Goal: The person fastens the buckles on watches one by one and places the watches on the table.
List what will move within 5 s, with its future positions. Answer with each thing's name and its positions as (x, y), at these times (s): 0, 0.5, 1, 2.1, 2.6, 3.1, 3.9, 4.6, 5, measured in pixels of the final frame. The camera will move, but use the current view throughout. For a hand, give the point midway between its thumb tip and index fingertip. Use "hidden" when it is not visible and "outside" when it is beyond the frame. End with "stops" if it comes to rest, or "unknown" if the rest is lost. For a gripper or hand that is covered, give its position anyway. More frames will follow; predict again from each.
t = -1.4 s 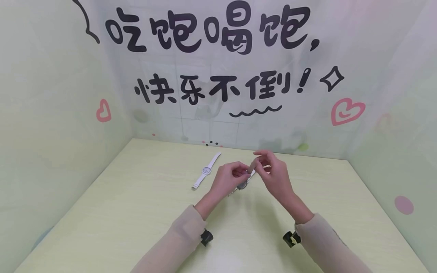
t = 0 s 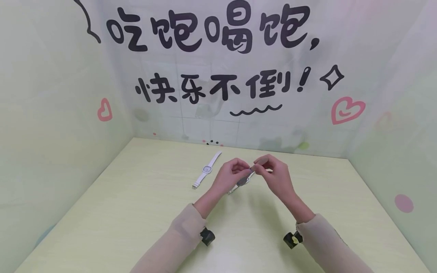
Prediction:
right hand: (248, 165) (246, 166) (244, 167) (242, 170) (241, 171) (242, 171) (250, 161) (248, 164) (248, 167)

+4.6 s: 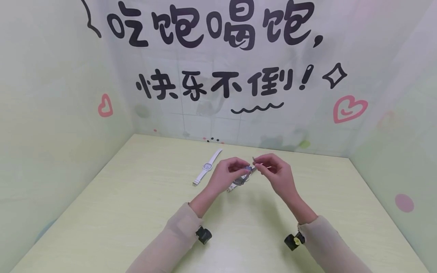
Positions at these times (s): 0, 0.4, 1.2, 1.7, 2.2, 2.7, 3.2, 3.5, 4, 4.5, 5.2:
right hand: (249, 163) (249, 165) (245, 171) (246, 172) (245, 173) (247, 172) (247, 173) (245, 174) (246, 171) (245, 171) (239, 173)

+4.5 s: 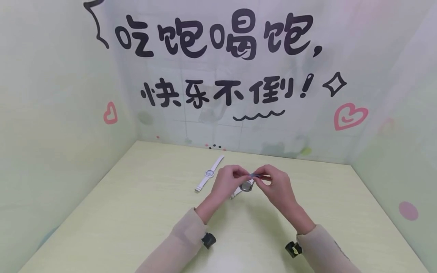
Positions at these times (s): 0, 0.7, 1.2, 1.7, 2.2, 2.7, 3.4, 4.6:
left hand: (244, 176) (240, 177) (236, 177) (236, 176) (238, 176) (241, 175) (242, 178) (234, 173)

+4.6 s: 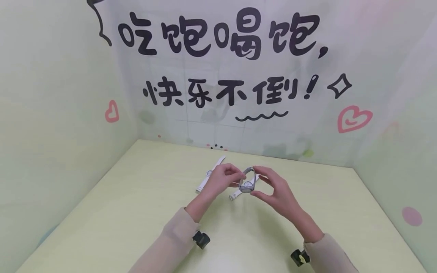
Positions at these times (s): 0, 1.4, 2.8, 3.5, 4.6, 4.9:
gray digital watch: (248, 181) (259, 173) (268, 170) (267, 172) (267, 183) (267, 185)
left hand: (237, 174) (246, 171) (255, 169) (254, 170) (256, 181) (256, 183)
right hand: (246, 181) (258, 172) (266, 169) (266, 170) (266, 181) (265, 182)

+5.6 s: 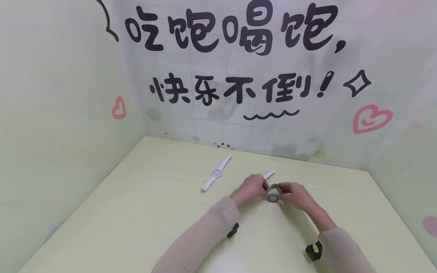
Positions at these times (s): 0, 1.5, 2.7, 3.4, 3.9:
gray digital watch: (273, 193) (274, 208) stops
white strap watch: (268, 175) (268, 175) (268, 175) (254, 187) (254, 186)
left hand: (261, 194) (248, 180) (238, 185) (241, 191) (240, 193)
right hand: (271, 191) (265, 182) (258, 176) (264, 178) (261, 174)

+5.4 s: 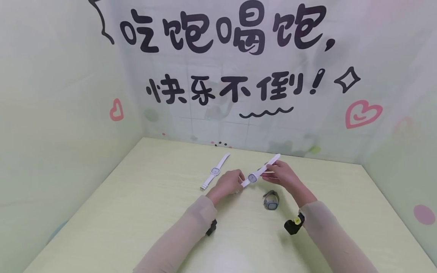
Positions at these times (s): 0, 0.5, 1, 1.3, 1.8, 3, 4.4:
left hand: (237, 185) (237, 183) (237, 183) (236, 183) (239, 184) (245, 177) (235, 157)

